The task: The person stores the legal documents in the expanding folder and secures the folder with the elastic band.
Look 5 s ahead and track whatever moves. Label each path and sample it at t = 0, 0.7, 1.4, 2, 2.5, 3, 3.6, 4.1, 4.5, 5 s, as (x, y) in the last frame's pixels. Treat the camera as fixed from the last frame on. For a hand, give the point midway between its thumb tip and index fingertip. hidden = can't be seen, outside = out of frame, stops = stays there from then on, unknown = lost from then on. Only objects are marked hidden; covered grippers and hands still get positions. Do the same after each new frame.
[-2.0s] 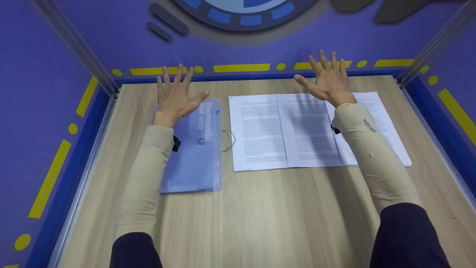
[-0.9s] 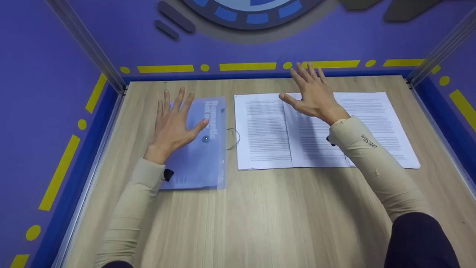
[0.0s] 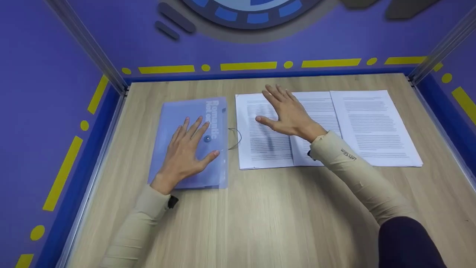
left hand: (216, 140) (219, 156) (222, 163) (221, 164) (217, 164) (210, 165) (198, 163) (184, 161) (173, 160) (166, 160)
right hand: (262, 107) (239, 124) (227, 139) stops

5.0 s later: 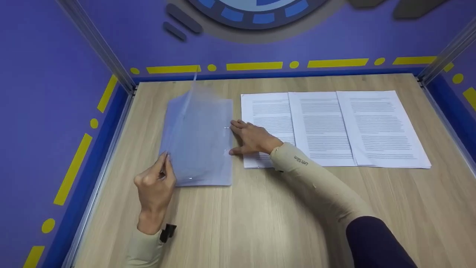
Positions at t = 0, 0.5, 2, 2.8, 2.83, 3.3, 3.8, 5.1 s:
left hand: (172, 158) (177, 159) (182, 160) stops
right hand: (233, 141) (233, 141) (322, 112) (371, 114) (372, 114) (389, 121) (402, 127) (407, 128)

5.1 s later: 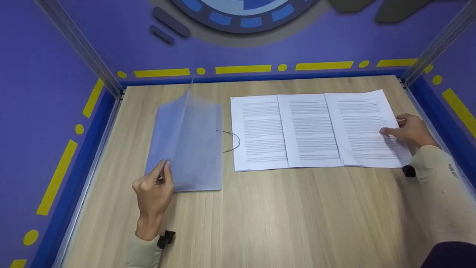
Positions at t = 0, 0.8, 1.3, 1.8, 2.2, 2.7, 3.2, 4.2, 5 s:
stack of printed white documents: (365, 129) (367, 129) (365, 121) (363, 116) (354, 112) (336, 108) (319, 108) (291, 114) (263, 125)
right hand: (392, 128) (400, 134) (397, 130) (393, 127) (386, 123) (372, 117) (355, 115) (330, 119) (301, 125)

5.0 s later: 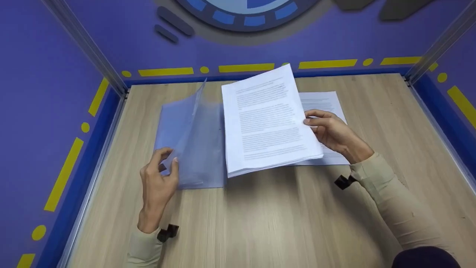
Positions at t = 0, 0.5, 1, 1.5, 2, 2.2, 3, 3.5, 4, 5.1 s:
stack of printed white documents: (267, 122) (249, 121) (235, 124) (229, 125) (226, 121) (224, 123) (213, 125) (208, 126) (203, 127) (198, 129)
right hand: (305, 123) (286, 123) (271, 124) (264, 124) (258, 121) (257, 122) (243, 122) (235, 124) (230, 124) (220, 128)

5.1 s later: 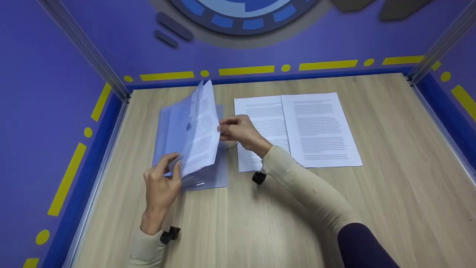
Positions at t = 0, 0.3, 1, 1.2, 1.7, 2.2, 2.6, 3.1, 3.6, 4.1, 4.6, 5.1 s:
stack of printed white documents: (198, 132) (196, 133) (193, 133) stops
right hand: (220, 131) (217, 131) (210, 130) (208, 128) (206, 127) (205, 128) (202, 130) (203, 132) (212, 128) (230, 122) (255, 117) (282, 112)

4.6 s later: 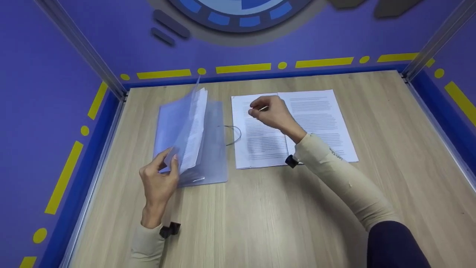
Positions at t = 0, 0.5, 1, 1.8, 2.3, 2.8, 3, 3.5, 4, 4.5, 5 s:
stack of printed white documents: (316, 125) (316, 125) (316, 125) (316, 125) (316, 125) (316, 125) (315, 126) (316, 126) (316, 126) (314, 119) (313, 116)
right hand: (252, 114) (279, 109) (301, 109) (327, 115) (334, 121) (337, 125) (337, 126) (340, 126) (345, 124) (345, 123) (341, 119)

